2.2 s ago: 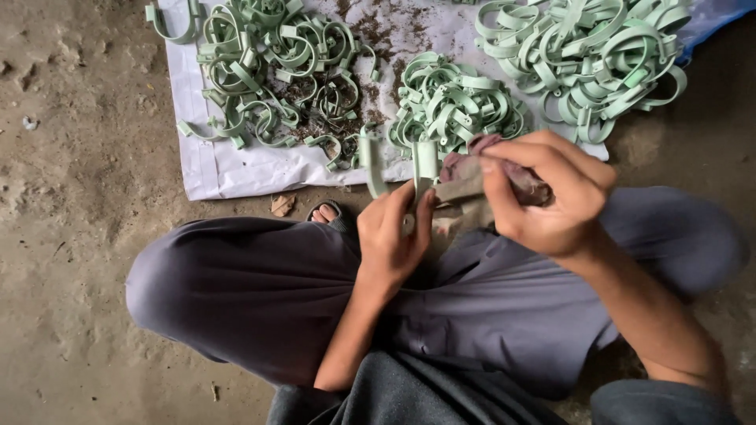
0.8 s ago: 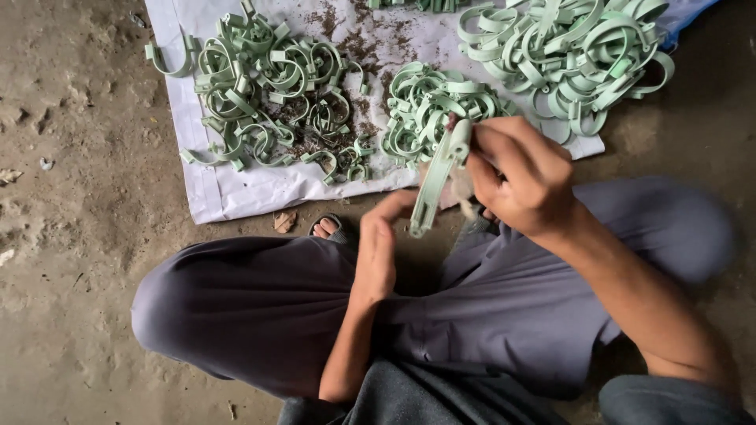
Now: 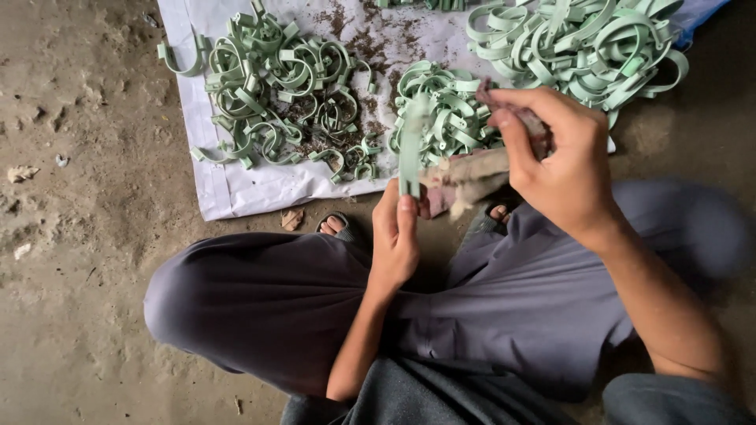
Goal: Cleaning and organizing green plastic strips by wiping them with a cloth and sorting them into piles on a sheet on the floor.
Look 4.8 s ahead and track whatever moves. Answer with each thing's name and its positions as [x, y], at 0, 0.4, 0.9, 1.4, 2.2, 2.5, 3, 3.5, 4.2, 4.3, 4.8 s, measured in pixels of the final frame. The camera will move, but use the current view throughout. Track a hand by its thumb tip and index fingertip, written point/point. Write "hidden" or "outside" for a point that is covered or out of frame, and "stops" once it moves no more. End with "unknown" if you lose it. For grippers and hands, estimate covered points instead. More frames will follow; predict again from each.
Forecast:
curved pale green plastic strip: [410, 146] [416, 149] [403, 163] [419, 160] [412, 152] [415, 156] [409, 163] [410, 165] [407, 167] [412, 164] [410, 170]
brownish-pink wiping cloth: [496, 153] [441, 199] [452, 183] [444, 190] [436, 191] [437, 199] [435, 202] [438, 200] [435, 201] [441, 196] [437, 194]
left hand: [402, 193]/[424, 210] [394, 199]/[419, 206] [384, 204]/[409, 204] [410, 198]/[423, 209] [400, 185]/[415, 210] [404, 193]/[417, 212] [405, 193]/[418, 207] [397, 195]/[413, 208] [397, 198]/[416, 210] stops
right hand: [495, 121]/[479, 112] [420, 182]/[403, 181] [424, 196]/[405, 197] [435, 175]/[412, 158] [431, 192]/[401, 192] [430, 178]/[418, 175] [436, 190]/[401, 173] [438, 182]/[419, 179] [440, 176]/[427, 184] [443, 163]/[441, 175] [446, 170]/[418, 171]

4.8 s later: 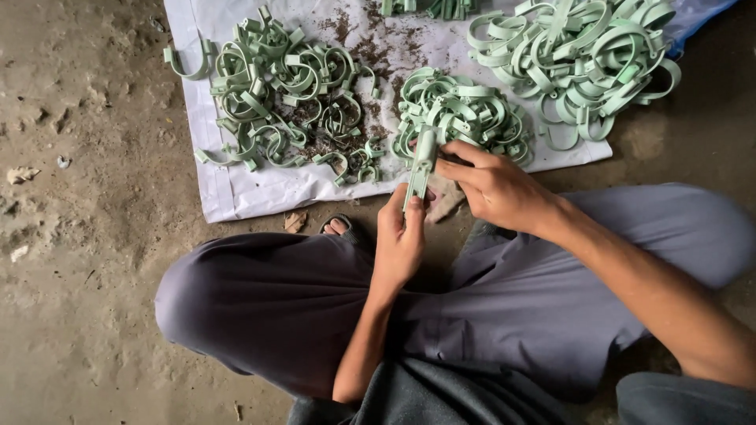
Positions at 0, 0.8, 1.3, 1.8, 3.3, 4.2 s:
curved pale green plastic strip: [421, 169] [422, 168] [425, 165] [437, 143] [433, 187] [418, 203]
brownish-pink wiping cloth: [446, 192] [449, 184] [450, 177] [459, 175] [489, 170] [480, 177]
left hand: [411, 199]/[430, 206] [416, 199]/[432, 208] [422, 198]/[433, 228] [441, 220]/[418, 202] [417, 201]/[387, 176] [441, 203]/[434, 213]
right hand: [456, 169]/[429, 171] [458, 161]/[438, 162] [468, 147]/[439, 154] [465, 149]/[428, 139] [467, 147]/[465, 144] [466, 137]/[466, 136]

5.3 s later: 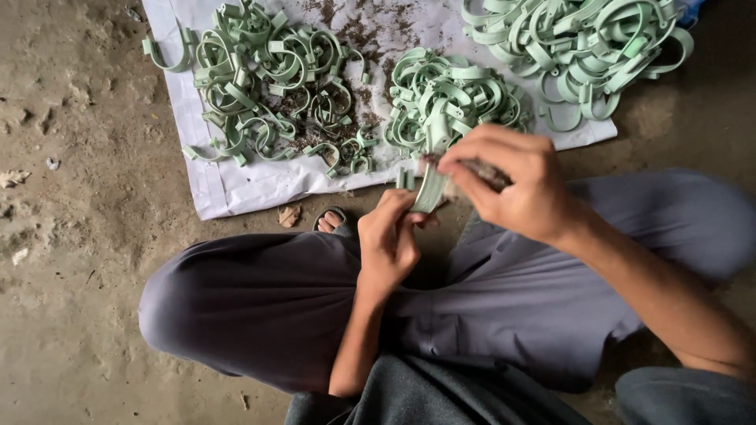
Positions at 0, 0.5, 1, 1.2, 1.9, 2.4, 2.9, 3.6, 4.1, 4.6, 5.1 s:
curved pale green plastic strip: [428, 195] [439, 196] [417, 174] [428, 176] [489, 172] [422, 156] [432, 160] [427, 155] [442, 154] [431, 156] [415, 152]
brownish-pink wiping cloth: [472, 177] [473, 175] [465, 176] [470, 172] [494, 176] [484, 183] [466, 192] [471, 194] [477, 196] [460, 203] [452, 187]
left hand: [424, 206]/[430, 207] [431, 219]/[437, 215] [412, 220]/[431, 200] [419, 225]/[437, 211] [454, 227]/[468, 206] [403, 209]/[423, 182] [423, 205]/[437, 189] [413, 208]/[433, 192] [432, 214]/[446, 204] [420, 212]/[433, 189] [409, 211]/[425, 188]
right hand: [442, 164]/[436, 167] [467, 147]/[477, 158] [449, 180]/[434, 161] [435, 180]/[442, 144] [472, 129]/[466, 125] [458, 168]/[460, 155] [440, 179]/[432, 185] [454, 180]/[440, 184] [439, 184]/[457, 186] [452, 173]/[442, 189] [411, 195]/[415, 174]

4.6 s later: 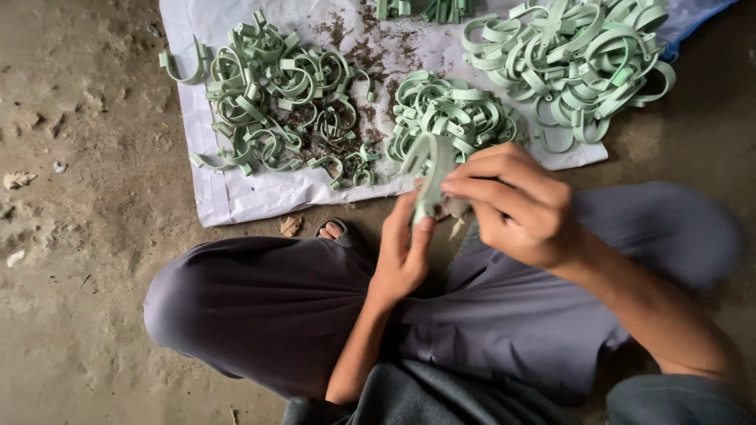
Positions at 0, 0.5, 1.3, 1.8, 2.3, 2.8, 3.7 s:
curved pale green plastic strip: [435, 163] [420, 159] [423, 161] [438, 174] [444, 201] [413, 183] [453, 171]
brownish-pink wiping cloth: [463, 201] [455, 187] [448, 197] [473, 182] [481, 191] [538, 153] [535, 210]
left hand: [423, 215]/[435, 194] [413, 214]/[428, 193] [417, 210]/[428, 196] [435, 213]/[444, 202] [437, 213]/[440, 227] [388, 214]/[410, 226] [505, 285]/[491, 184]
right hand: [456, 173]/[446, 188] [417, 195]/[422, 174] [438, 167]/[428, 170] [453, 158]/[450, 160] [452, 174]/[449, 179] [523, 137]/[519, 130] [476, 193]/[485, 170]

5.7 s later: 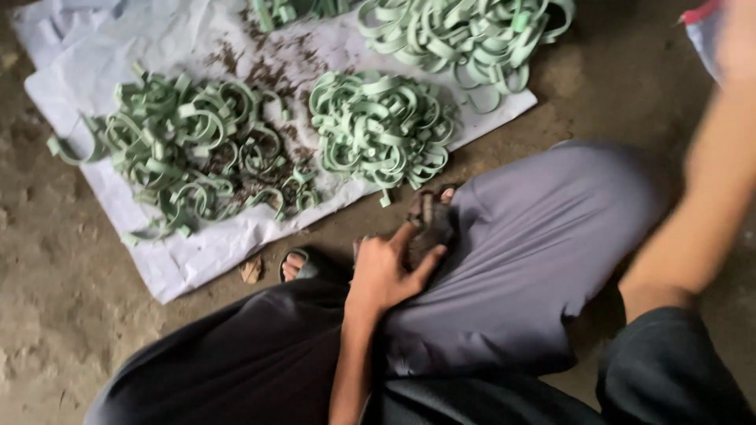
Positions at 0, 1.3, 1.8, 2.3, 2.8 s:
brownish-pink wiping cloth: [428, 227] [386, 211] [349, 218] [330, 241] [366, 189]
left hand: [439, 248]/[417, 235] [414, 224]/[400, 212] [403, 306]/[391, 284] [244, 244]/[239, 225] [226, 146]/[225, 146]
right hand: [707, 34]/[705, 33] [434, 38]/[447, 49] [353, 236]/[338, 242] [337, 243]/[314, 216] [362, 196]/[355, 201]

